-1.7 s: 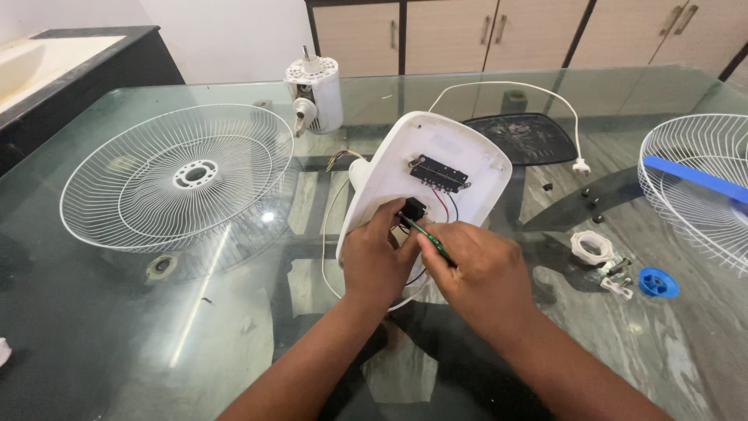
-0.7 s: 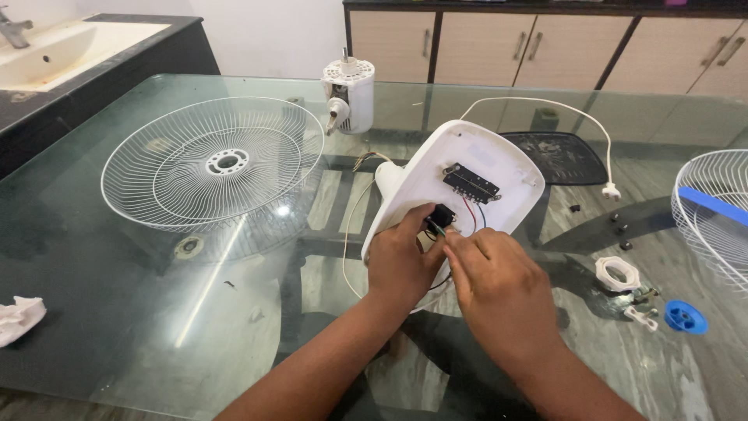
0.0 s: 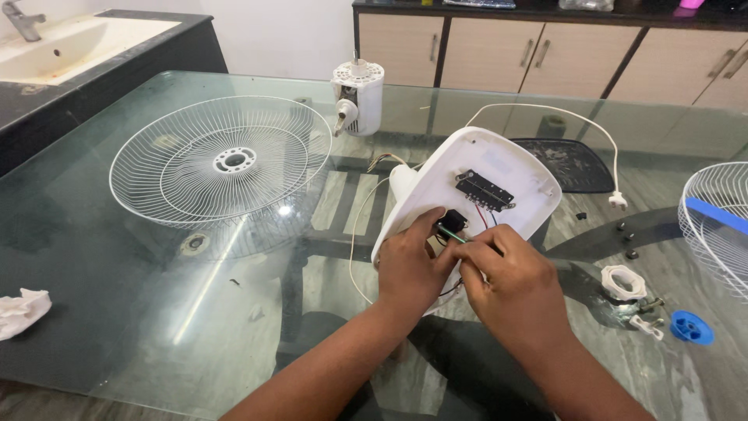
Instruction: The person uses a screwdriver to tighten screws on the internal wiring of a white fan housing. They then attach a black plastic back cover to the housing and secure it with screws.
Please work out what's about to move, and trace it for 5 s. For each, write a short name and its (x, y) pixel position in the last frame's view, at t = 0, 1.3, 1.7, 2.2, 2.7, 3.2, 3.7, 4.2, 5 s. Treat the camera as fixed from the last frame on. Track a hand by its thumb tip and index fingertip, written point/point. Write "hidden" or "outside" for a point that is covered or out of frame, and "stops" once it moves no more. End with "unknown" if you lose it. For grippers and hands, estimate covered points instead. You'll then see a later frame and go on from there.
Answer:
white fan base housing: (470, 203) (511, 216) (473, 235) (472, 235) (471, 238) (468, 233) (466, 232) (466, 225) (460, 221)
green screwdriver: (459, 240) (507, 248) (509, 244) (523, 252) (517, 255) (515, 258) (513, 255) (509, 248) (508, 242)
black box capacitor: (453, 222) (528, 222) (528, 222) (482, 241) (488, 244) (503, 229) stops
left hand: (459, 242)/(442, 212) (444, 232)/(435, 203) (438, 221)/(400, 174) (470, 252)/(417, 167) (461, 236)/(416, 175) (445, 219)/(415, 176) (437, 220)/(410, 185) (421, 212)/(418, 209) (427, 233)/(436, 194)
right hand: (462, 261)/(460, 251) (489, 262)/(493, 231) (500, 249)/(511, 230) (510, 241)/(514, 240) (503, 246)/(510, 243) (505, 248)/(510, 247) (500, 249)/(507, 240) (494, 246)/(504, 231) (499, 240)/(499, 238)

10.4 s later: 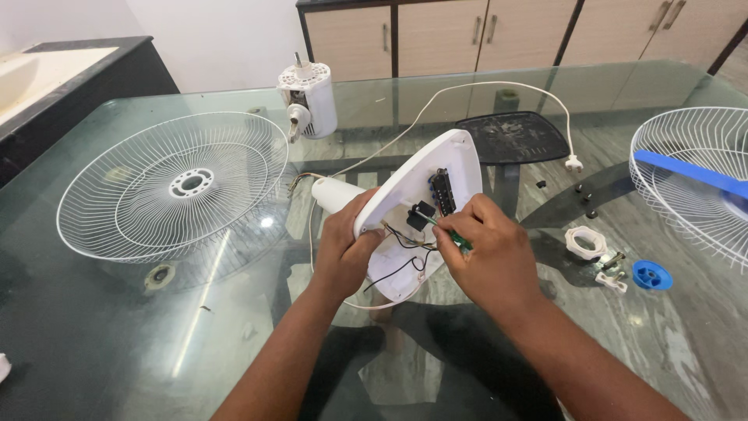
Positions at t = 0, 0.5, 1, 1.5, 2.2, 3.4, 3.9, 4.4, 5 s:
white fan base housing: (410, 212) (421, 219) stops
green screwdriver: (448, 230) (452, 222) (455, 216) (453, 222) (449, 222) stops
left hand: (378, 236)/(386, 193) (392, 239)/(399, 197) (393, 242)/(402, 197) (392, 241)/(401, 200) (393, 242)/(402, 199) (388, 242)/(398, 196) stops
right hand: (437, 233)/(442, 226) (430, 228)/(443, 214) (436, 224)/(442, 213) (434, 226)/(441, 213) (433, 224)/(441, 214) (432, 225)/(436, 212) (436, 229)/(443, 219) stops

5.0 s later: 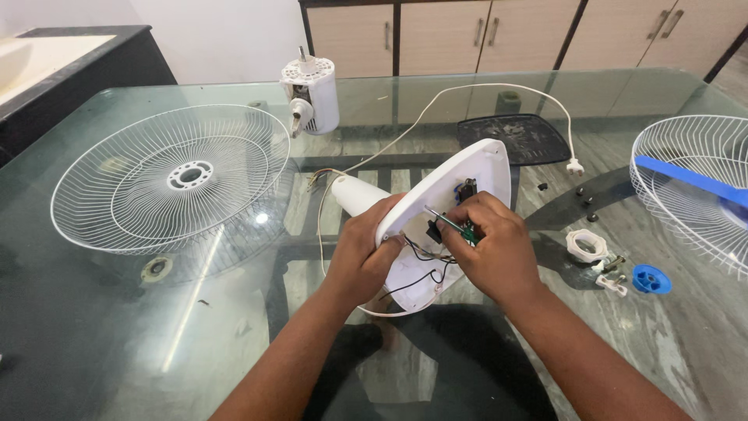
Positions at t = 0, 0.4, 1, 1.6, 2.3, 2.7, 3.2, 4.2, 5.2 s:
green screwdriver: (456, 227) (455, 227) (458, 226) (456, 224) (461, 231) (462, 232) (469, 228) (461, 233) (481, 219)
black box capacitor: (435, 230) (436, 230) (438, 231) (436, 233) (447, 234) (444, 237) (448, 235) (429, 223) (420, 246)
left hand: (397, 241)/(409, 197) (396, 240)/(409, 198) (397, 242)/(409, 198) (397, 243)/(409, 201) (396, 243)/(411, 205) (396, 243)/(411, 206) (398, 230)/(395, 182) (435, 243)/(423, 210) (458, 263)/(407, 238)
right hand: (445, 229)/(452, 219) (440, 232)/(452, 223) (441, 225)/(450, 216) (440, 230)/(451, 220) (455, 243)/(455, 225) (454, 238)/(459, 224) (454, 234)/(464, 228) (451, 236)/(461, 232) (467, 222)/(465, 211)

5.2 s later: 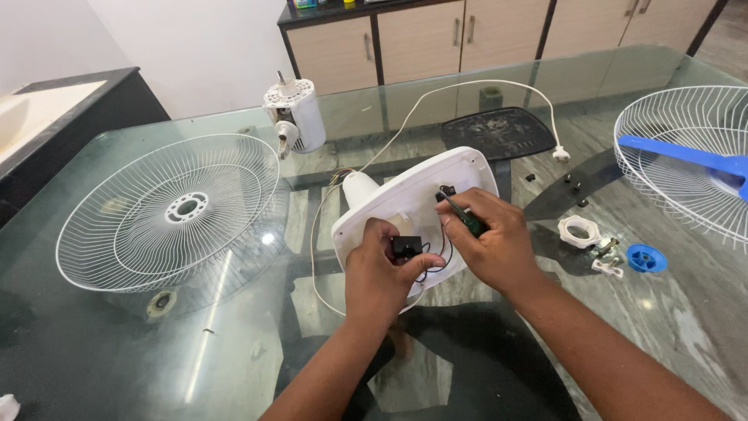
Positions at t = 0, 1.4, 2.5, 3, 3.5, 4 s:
white fan base housing: (413, 210) (413, 210) (422, 226) (424, 228) (425, 232) (416, 227)
green screwdriver: (460, 214) (446, 222) (451, 214) (451, 218) (454, 214) (442, 223)
black box capacitor: (406, 247) (413, 237) (418, 226) (420, 230) (420, 233) (413, 229)
left hand: (444, 260)/(393, 240) (430, 251)/(409, 231) (375, 227)/(381, 210) (376, 232)/(383, 211) (376, 235)/(381, 215) (373, 229)/(377, 211)
right hand: (447, 219)/(444, 208) (424, 239)/(430, 217) (430, 231)/(436, 219) (431, 234)/(427, 216) (434, 234)/(430, 223) (429, 230)/(430, 213)

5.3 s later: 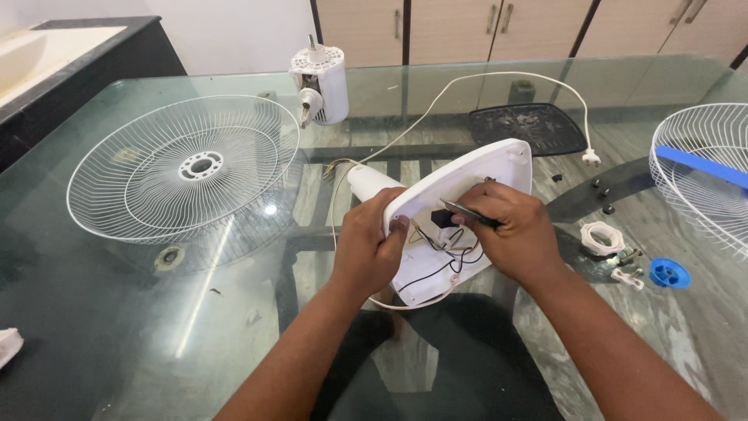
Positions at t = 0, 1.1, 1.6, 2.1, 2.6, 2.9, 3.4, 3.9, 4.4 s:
white fan base housing: (446, 215) (446, 215) (427, 198) stops
black box capacitor: (444, 219) (440, 216) (418, 198) stops
left hand: (404, 214)/(409, 195) (397, 213)/(403, 195) (376, 199)/(374, 174) (374, 197)/(375, 176) (372, 199)/(374, 178) (373, 198)/(376, 178) (374, 198)/(375, 181) (375, 199)/(378, 180) (378, 200)/(381, 180)
right hand: (457, 222)/(457, 207) (451, 224)/(453, 192) (478, 217)/(470, 200) (467, 216)/(469, 201) (465, 213)/(469, 202) (462, 213)/(468, 201) (457, 218)/(467, 204) (459, 221)/(463, 209) (455, 223)/(469, 206)

